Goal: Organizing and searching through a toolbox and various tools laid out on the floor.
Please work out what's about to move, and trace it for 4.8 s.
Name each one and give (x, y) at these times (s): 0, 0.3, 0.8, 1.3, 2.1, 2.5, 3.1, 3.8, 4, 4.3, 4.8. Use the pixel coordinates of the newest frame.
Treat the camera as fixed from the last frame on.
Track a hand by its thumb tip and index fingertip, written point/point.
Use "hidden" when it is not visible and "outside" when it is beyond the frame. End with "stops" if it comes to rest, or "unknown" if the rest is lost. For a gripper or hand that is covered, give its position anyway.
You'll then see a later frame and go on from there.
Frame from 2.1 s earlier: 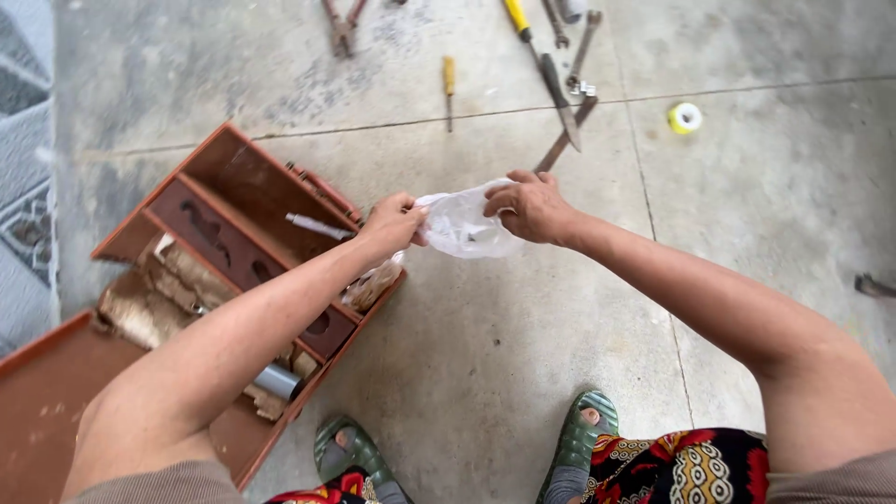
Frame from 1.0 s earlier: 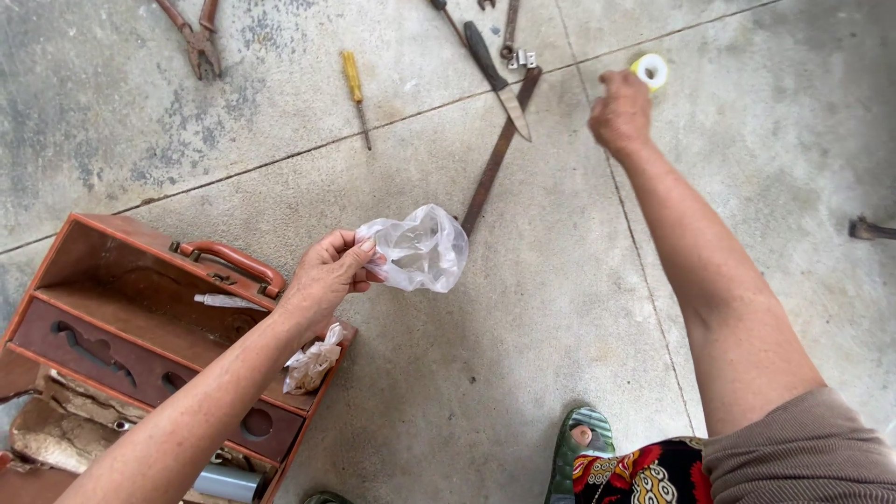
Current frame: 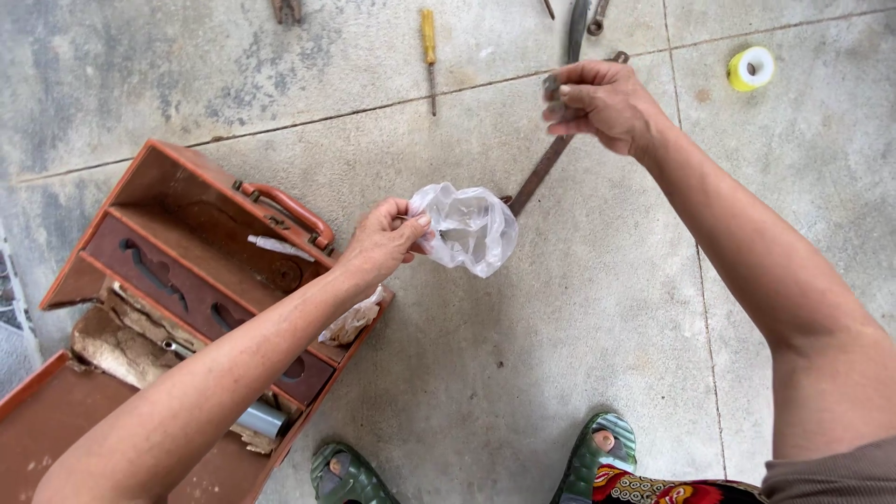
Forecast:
clear plastic bag: (468, 228) (454, 238) (415, 260) (413, 259) (419, 261) (418, 251) (410, 236) (419, 209) (417, 207) (406, 212) (406, 233)
small silver metal hinge: (559, 109) (505, 178) (422, 230) hidden hidden hidden hidden (410, 202) (407, 196) hidden hidden
yellow and white tape roll: (752, 69) (752, 69) (752, 69) (752, 69) (752, 69) (752, 69) (752, 69) (712, 58) (702, 56) (689, 55) (426, 144)
left hand: (424, 220)/(425, 220) (417, 241)/(397, 212) (384, 248)/(399, 233) (402, 233)/(405, 224) (400, 228)/(402, 217) (387, 217)/(398, 204) (370, 221)/(377, 191) (387, 197)/(389, 180) (386, 193)/(388, 175) (384, 186)/(389, 173) (368, 162)/(388, 169)
right hand: (565, 85)/(550, 82) (513, 159)/(488, 149) (422, 227)/(418, 213) (424, 226)/(394, 216) (448, 250)/(439, 238) (426, 237)/(428, 212) (444, 208)/(440, 197) (673, 90)/(674, 48) (671, 90)/(661, 65) (660, 83)/(644, 54) (428, 167)/(431, 173)

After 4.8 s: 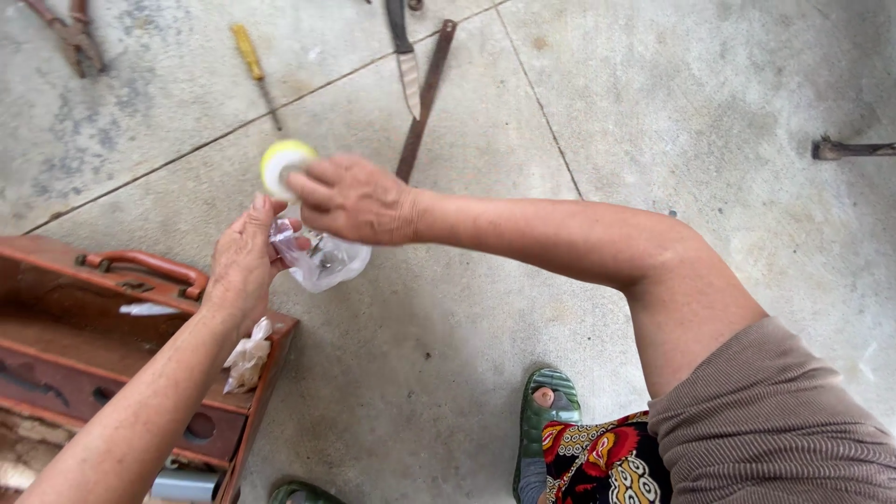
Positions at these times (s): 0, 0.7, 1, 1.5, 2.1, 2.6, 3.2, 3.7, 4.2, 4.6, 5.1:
clear plastic bag: (326, 258) (328, 268) (326, 276) (326, 271) (326, 248) (336, 244) (323, 252) (320, 247) (316, 244) (305, 242) (304, 255)
yellow and white tape roll: (287, 169) (286, 251) (283, 263) (318, 267) (308, 279) (283, 297) (284, 293) (279, 287) (276, 298) (280, 283) (267, 309)
small rusty metal ring fitting: (376, 195) (376, 195) (376, 195) (376, 195) (376, 195) hidden hidden (395, 183) (340, 161) (298, 244) (291, 258)
left hand: (259, 199)/(289, 199) (297, 235)/(293, 220) (308, 250)/(306, 237) (293, 267)/(296, 239) (288, 275)/(296, 234) (289, 277)/(284, 234) (290, 272)/(276, 234) (285, 271)/(263, 232) (282, 274)/(260, 230) (279, 268)/(257, 223) (286, 261)/(279, 239)
right hand: (312, 189)/(319, 194) (329, 246)/(302, 232) (323, 247)/(290, 238) (373, 240)/(320, 216) (332, 279)/(327, 231) (378, 200)/(379, 192) (412, 203)/(398, 195) (408, 181)/(404, 166) (355, 156)/(354, 149) (313, 228)/(305, 220) (314, 236)/(307, 232)

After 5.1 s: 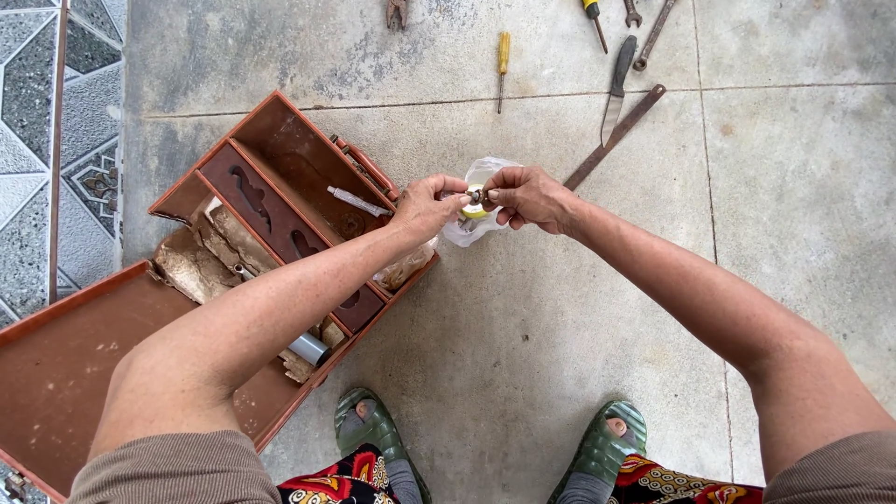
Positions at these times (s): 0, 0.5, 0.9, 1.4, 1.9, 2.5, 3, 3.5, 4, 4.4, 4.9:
clear plastic bag: (479, 204) (481, 206) (480, 208) (486, 203) (497, 193) (540, 146) (617, 68) (532, 117) (483, 116) (476, 138) (470, 96)
yellow and white tape roll: (475, 206) (475, 201) (475, 203) (478, 203) (491, 190) (536, 139) (515, 128) (493, 117) (472, 106) (469, 119) (459, 85)
left hand: (466, 201)/(465, 186) (452, 209)/(461, 195) (449, 212)/(459, 197) (455, 210)/(459, 195) (451, 177)/(461, 163) (513, 106)/(528, 92) (568, 26)/(576, 15) (505, 73)/(503, 63) (445, 111)/(443, 95) (454, 143)/(443, 131) (451, 119)/(435, 107)
right hand: (492, 194)/(486, 190) (503, 201)/(495, 198) (504, 203)/(492, 202) (502, 210)/(498, 200) (524, 194)/(529, 160) (579, 151)/(585, 103) (618, 67)/(622, 17) (548, 72)/(571, 71) (516, 70)/(521, 68) (493, 120)/(492, 121) outside

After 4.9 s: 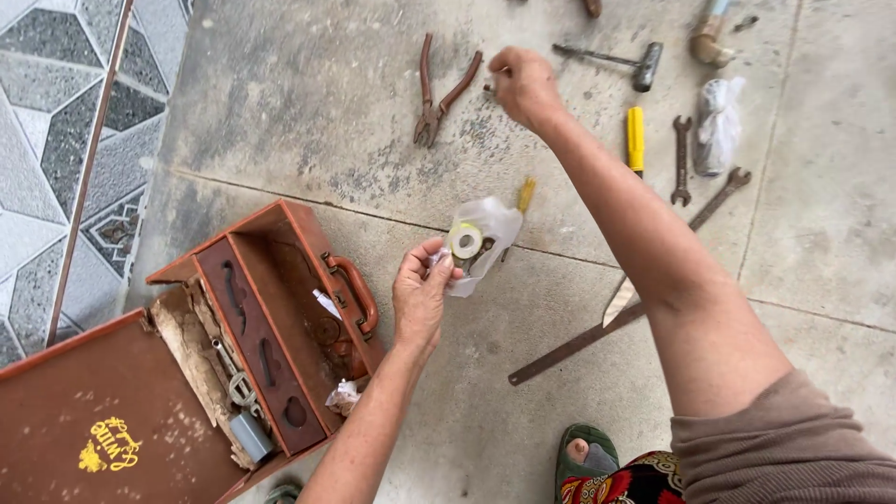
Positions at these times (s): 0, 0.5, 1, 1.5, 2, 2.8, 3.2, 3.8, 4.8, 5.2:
clear plastic bag: (482, 242) (471, 236) (474, 220) (474, 244) (472, 234) (498, 246) (490, 252) (494, 259) (499, 263) (495, 248)
rusty bolt with washer: (491, 90) (514, 106) (512, 135) hidden hidden hidden hidden hidden hidden hidden
small dark screw: (745, 22) (745, 22) (745, 22) (745, 22) (745, 22) (745, 22) (745, 22) (714, 58) hidden hidden
left hand: (451, 265)/(441, 241) (445, 264)/(435, 238) (447, 252)/(394, 219) (447, 258)/(379, 227) (453, 255)/(386, 226) (456, 247)/(449, 246) (448, 252)/(444, 249) (453, 255)/(445, 250) (457, 254)/(447, 249) (453, 247)/(443, 242)
right hand: (497, 85)/(487, 76) (513, 127)/(512, 133) (513, 144)/(509, 140) (450, 211)/(441, 215) (491, 244)/(487, 215) (624, 131)/(619, 125) (694, 165)/(698, 127) (721, 87)/(717, 63) unknown

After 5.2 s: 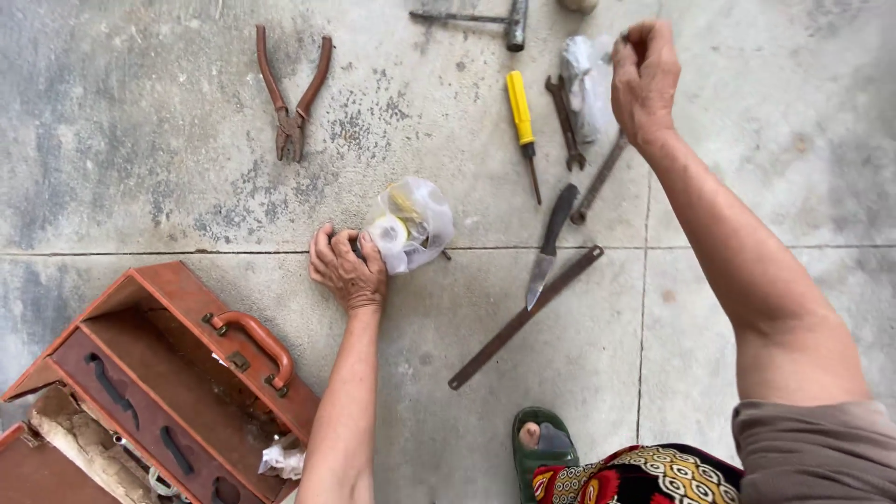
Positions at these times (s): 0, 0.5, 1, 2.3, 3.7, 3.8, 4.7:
clear plastic bag: (412, 225) (411, 197) (409, 216) (399, 226) (393, 233) (391, 234) (393, 247)
yellow and white tape roll: (388, 234) (390, 208) (393, 224) (394, 216) (389, 216) stops
small dark screw: hidden (517, 152) (365, 269) hidden hidden hidden hidden
black-handled knife: (549, 249) (549, 249) (549, 249) (549, 249) (549, 249) (549, 249) (531, 209)
rusty hacksaw blade: (526, 318) (526, 318) (526, 318) (526, 318) (524, 283) (523, 282) (540, 288)
left hand: (366, 235)/(355, 232) (366, 242)/(357, 242) (388, 237)/(389, 242) (356, 248)/(359, 248) (340, 256)/(340, 260) (340, 256)/(340, 261) (354, 266)/(334, 257)
right hand: (622, 42)/(625, 35) (538, 129)/(543, 117) (419, 218)/(413, 204) (422, 210)/(421, 203) (587, 235)/(576, 226) (587, 238)/(577, 229) (561, 205)/(567, 187)

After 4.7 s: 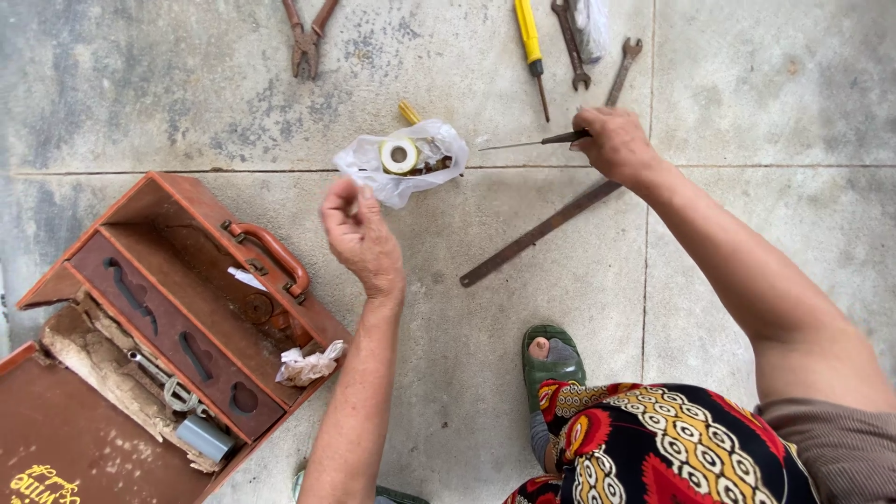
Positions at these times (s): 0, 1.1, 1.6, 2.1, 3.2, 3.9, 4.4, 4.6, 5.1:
clear plastic bag: (403, 162) (403, 162) (403, 162) (403, 162) (403, 162) (406, 153) (425, 143) (406, 143) (404, 151)
black-handled knife: (540, 141) (468, 205) (440, 199) (221, 217) (249, 309) stops
left hand: (369, 185)/(349, 178) (432, 200)/(420, 178) (410, 189)/(405, 182) (212, 205)/(202, 186) (229, 228)/(215, 222) (377, 169)/(372, 184) (397, 142)/(390, 154) (387, 148)/(383, 161) (369, 166)/(363, 172)
right hand: (568, 149)/(574, 130) (503, 203)/(496, 215) (501, 229)/(482, 225) (488, 230)/(472, 226) (482, 227)/(477, 219) (483, 194)/(487, 189) (458, 104)/(471, 97) (431, 142)/(443, 86) (430, 100)/(438, 101)

